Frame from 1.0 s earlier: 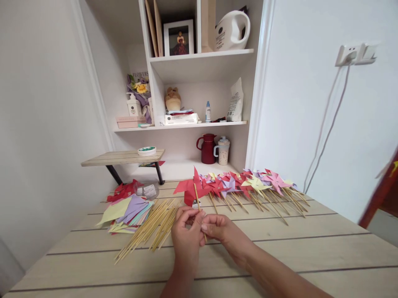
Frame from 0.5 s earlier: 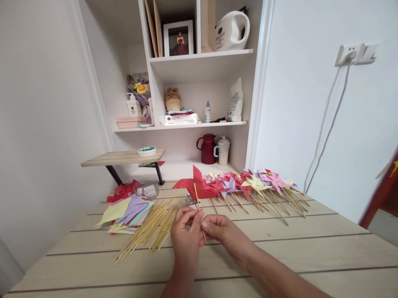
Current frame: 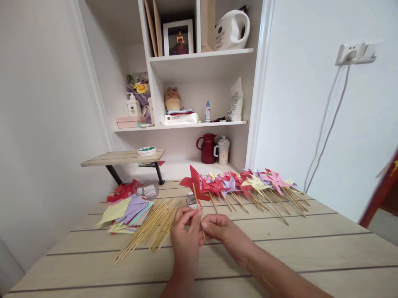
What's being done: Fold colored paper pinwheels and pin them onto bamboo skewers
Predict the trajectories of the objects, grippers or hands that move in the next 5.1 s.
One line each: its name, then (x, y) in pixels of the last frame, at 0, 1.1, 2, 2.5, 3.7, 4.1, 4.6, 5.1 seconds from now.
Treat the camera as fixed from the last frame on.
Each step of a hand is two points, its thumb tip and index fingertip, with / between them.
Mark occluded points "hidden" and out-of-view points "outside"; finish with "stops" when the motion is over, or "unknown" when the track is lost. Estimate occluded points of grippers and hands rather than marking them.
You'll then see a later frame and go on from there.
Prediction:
red paper pinwheel on a skewer: (195, 185) (189, 187) (241, 165) (236, 180) (237, 176) (240, 179) (240, 181) (237, 182)
left hand: (200, 211)/(202, 214) (196, 207)/(192, 202) (197, 208)/(197, 208) (197, 207)/(197, 208) (209, 223)/(213, 229) (210, 223)/(213, 230) (212, 226)/(216, 233) (213, 228)/(217, 236)
right hand: (201, 223)/(201, 235) (202, 217)/(207, 220) (248, 187)/(254, 194) (249, 192)/(254, 199) (242, 201)/(247, 206) (249, 203)/(253, 206) stops

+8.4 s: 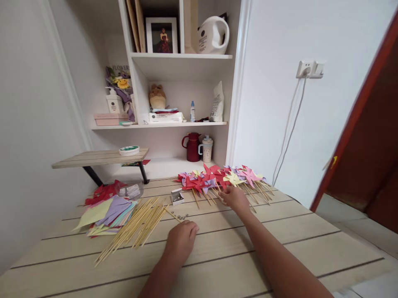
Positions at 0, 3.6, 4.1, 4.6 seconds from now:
red paper pinwheel on a skewer: (211, 174) (221, 178) stops
red paper pinwheel on a skewer: (184, 178) (168, 183) (170, 183) (171, 182)
left hand: (194, 227)/(198, 236) (211, 249)/(215, 248) unknown
right hand: (220, 194)/(224, 199) (176, 187)/(176, 188) (176, 191)/(177, 193) (182, 172)/(178, 171)

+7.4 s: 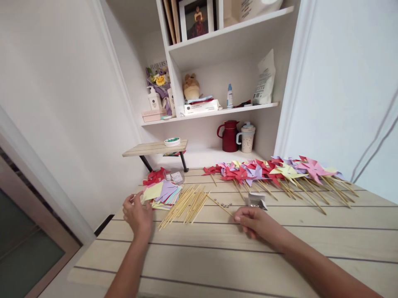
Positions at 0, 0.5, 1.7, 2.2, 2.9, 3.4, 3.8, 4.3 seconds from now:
yellow paper square: (152, 192) (152, 190) (237, 202) (236, 208) (240, 216) (218, 199) (223, 202) (223, 202)
left hand: (145, 201)/(142, 194) (145, 198)/(148, 196) (224, 207)/(219, 193) (213, 189)/(227, 188) (241, 211)/(240, 203) (217, 197)/(215, 192) (221, 199)/(219, 192) (221, 199)/(221, 193)
right hand: (233, 218)/(236, 226) (231, 225)/(236, 233) (242, 199)/(238, 194) (245, 200)/(239, 194) (241, 204)/(238, 203) (245, 206)/(238, 191) (239, 214)/(231, 211) (234, 211)/(233, 213)

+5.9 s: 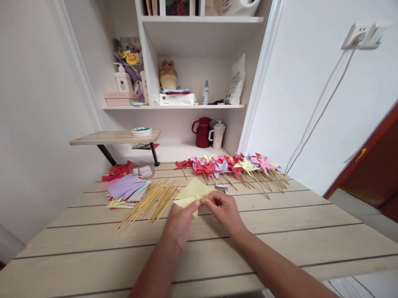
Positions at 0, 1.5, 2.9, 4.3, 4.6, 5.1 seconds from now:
yellow paper square: (194, 194) (201, 202) (204, 197) (203, 199) (204, 199) (189, 193)
left hand: (203, 200)/(198, 187) (193, 205)/(196, 185) (202, 199)/(201, 201) (204, 199)/(201, 205) (205, 200)/(204, 201) (186, 191)/(186, 190)
right hand: (202, 199)/(203, 208) (206, 201)/(202, 195) (205, 200)/(204, 198) (204, 198)/(202, 200) (204, 198)/(202, 200) (202, 205)/(207, 180)

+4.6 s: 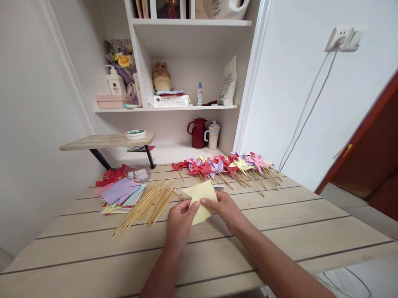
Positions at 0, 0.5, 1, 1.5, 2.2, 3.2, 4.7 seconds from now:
yellow paper square: (200, 200) (184, 195) (185, 193) (184, 196) (187, 192) stops
left hand: (201, 201)/(200, 202) (181, 194)/(182, 193) (181, 193)/(182, 190) (181, 195)/(180, 195) (187, 195)/(185, 196) (189, 196)/(187, 197) (184, 195)/(184, 194)
right hand: (200, 200)/(198, 201) (198, 207)/(202, 181) (193, 212)/(188, 206) (195, 211)/(184, 202) (194, 209)/(190, 202) (193, 200)/(197, 206) (209, 191)/(212, 178)

